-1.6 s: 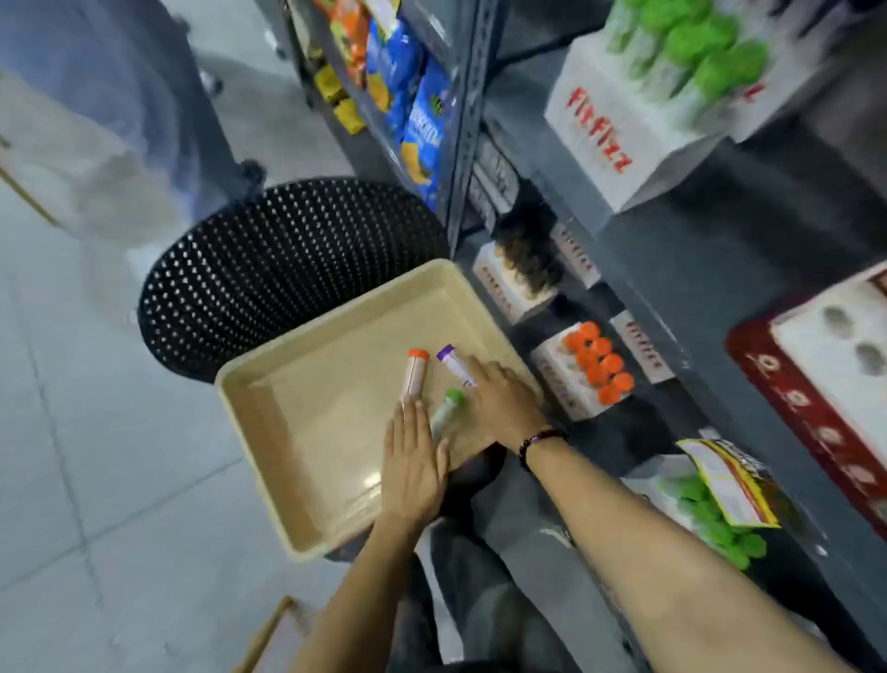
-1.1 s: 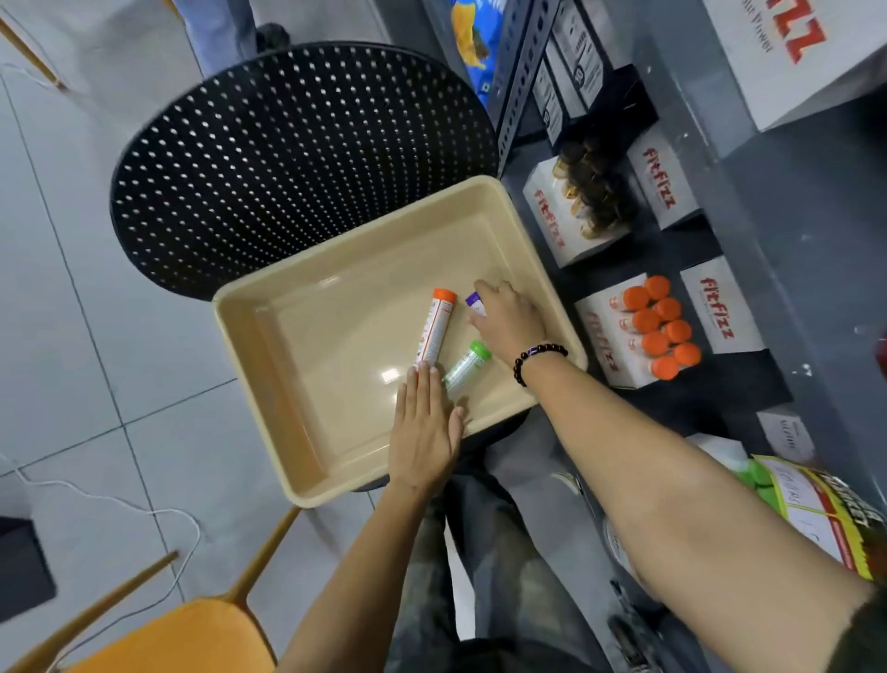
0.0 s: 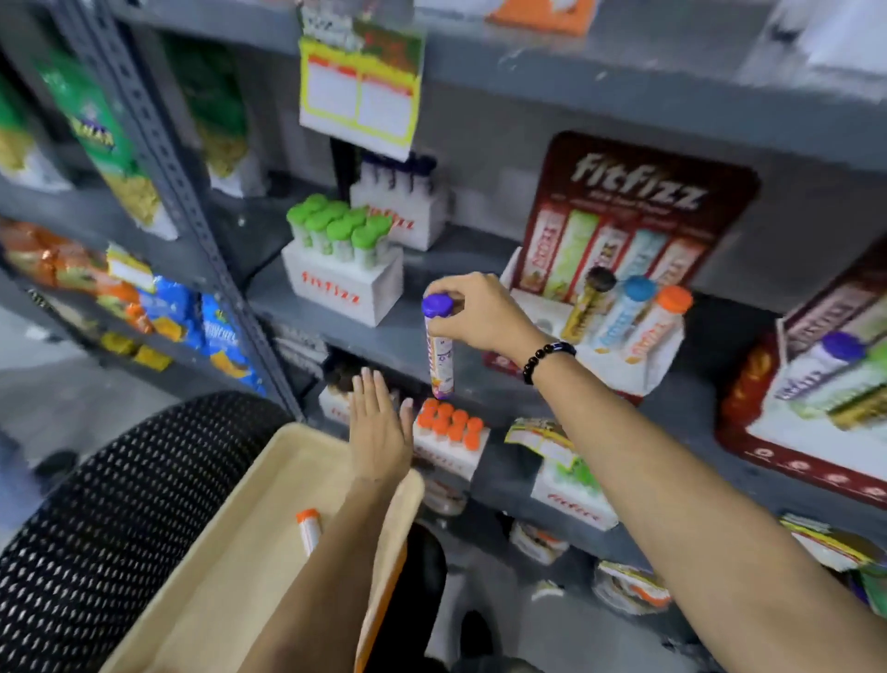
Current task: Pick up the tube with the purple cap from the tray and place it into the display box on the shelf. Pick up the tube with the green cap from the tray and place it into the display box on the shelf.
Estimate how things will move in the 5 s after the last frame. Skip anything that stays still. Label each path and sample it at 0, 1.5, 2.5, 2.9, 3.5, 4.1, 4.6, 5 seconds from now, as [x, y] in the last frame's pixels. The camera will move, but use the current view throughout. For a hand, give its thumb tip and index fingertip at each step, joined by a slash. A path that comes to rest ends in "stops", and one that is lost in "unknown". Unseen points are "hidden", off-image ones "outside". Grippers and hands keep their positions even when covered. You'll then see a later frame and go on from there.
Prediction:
tube with purple cap: [439, 347] [529, 277] [525, 289] stops
tube with green cap: [359, 556] [359, 556] [359, 556] [359, 556] [359, 556] [354, 577] [355, 530] [435, 394]
left hand: [407, 397]/[373, 375] [481, 364]/[454, 331] [481, 364]/[454, 331] [448, 379]/[421, 347] [322, 590]/[297, 610] [336, 614]/[327, 638] [344, 600]/[305, 617] [390, 434]/[354, 424]
right hand: [434, 327]/[427, 314] [545, 256]/[518, 235] [542, 273]/[515, 248] [483, 281]/[459, 247] [338, 490]/[335, 484] [342, 538]/[350, 532] [345, 499]/[350, 492] [426, 363]/[426, 356]

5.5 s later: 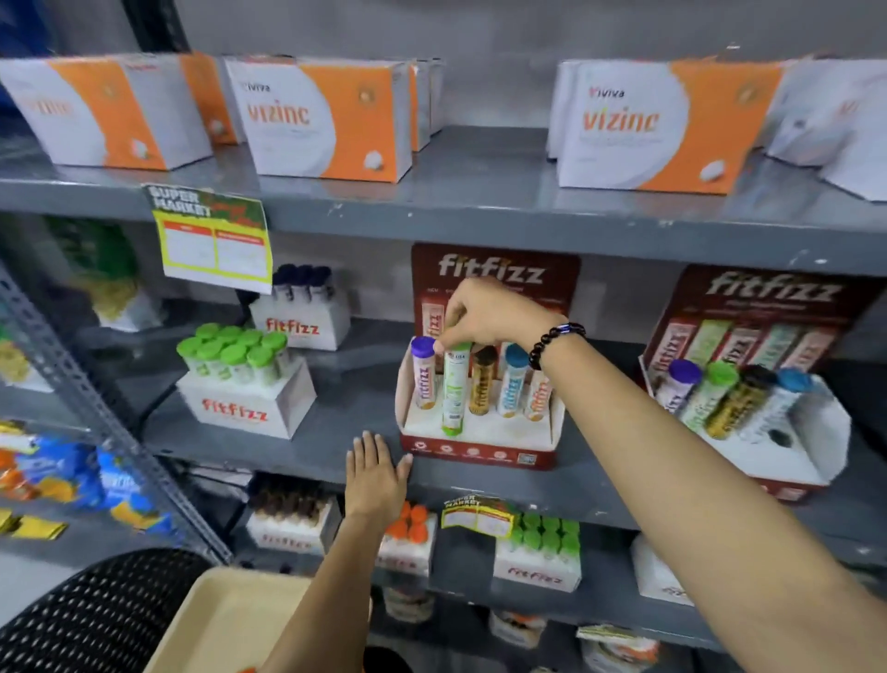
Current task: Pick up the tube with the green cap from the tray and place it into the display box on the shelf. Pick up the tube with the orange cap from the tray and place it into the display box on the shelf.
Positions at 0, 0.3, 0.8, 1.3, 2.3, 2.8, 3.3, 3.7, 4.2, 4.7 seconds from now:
tube with green cap: [455, 387] [451, 376] [450, 369] [448, 368] [451, 378] stops
left hand: [404, 453]/[374, 430] [408, 458]/[376, 431] [408, 457]/[376, 430] [410, 458]/[379, 430] [408, 460]/[377, 430] [405, 465]/[377, 434] [315, 580]/[277, 552] outside outside outside
right hand: [434, 350]/[448, 345] [453, 343]/[443, 336] [460, 348]/[438, 336] [454, 344]/[434, 324] [450, 364]/[437, 336] [437, 366]/[447, 334] [285, 456]/[280, 435] [243, 621]/[252, 619] outside [227, 663]/[242, 659]

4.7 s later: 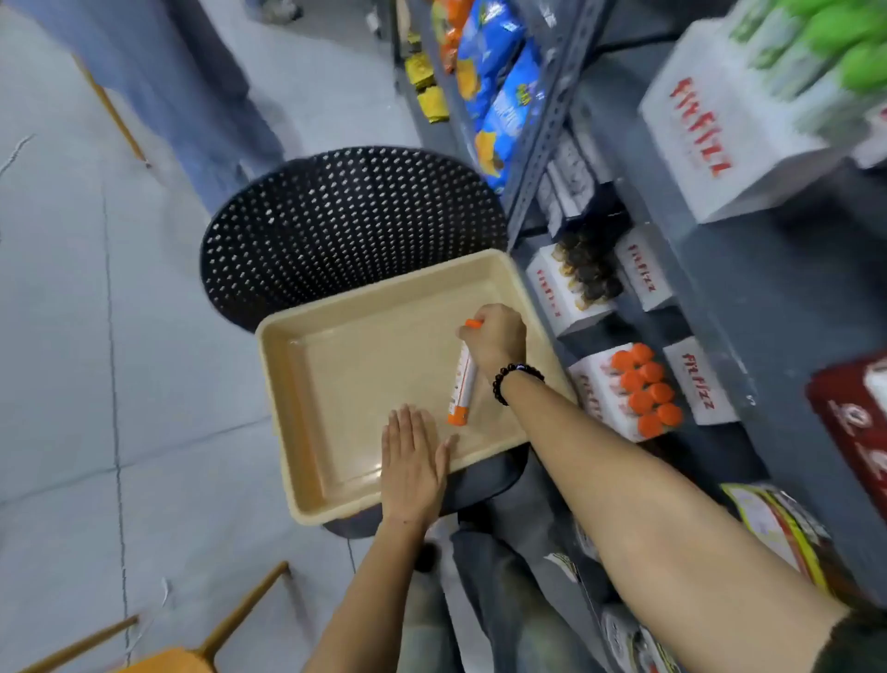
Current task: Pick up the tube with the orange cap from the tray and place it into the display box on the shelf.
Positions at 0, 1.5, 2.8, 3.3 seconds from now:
left hand: [447, 432]/[412, 410] outside outside outside

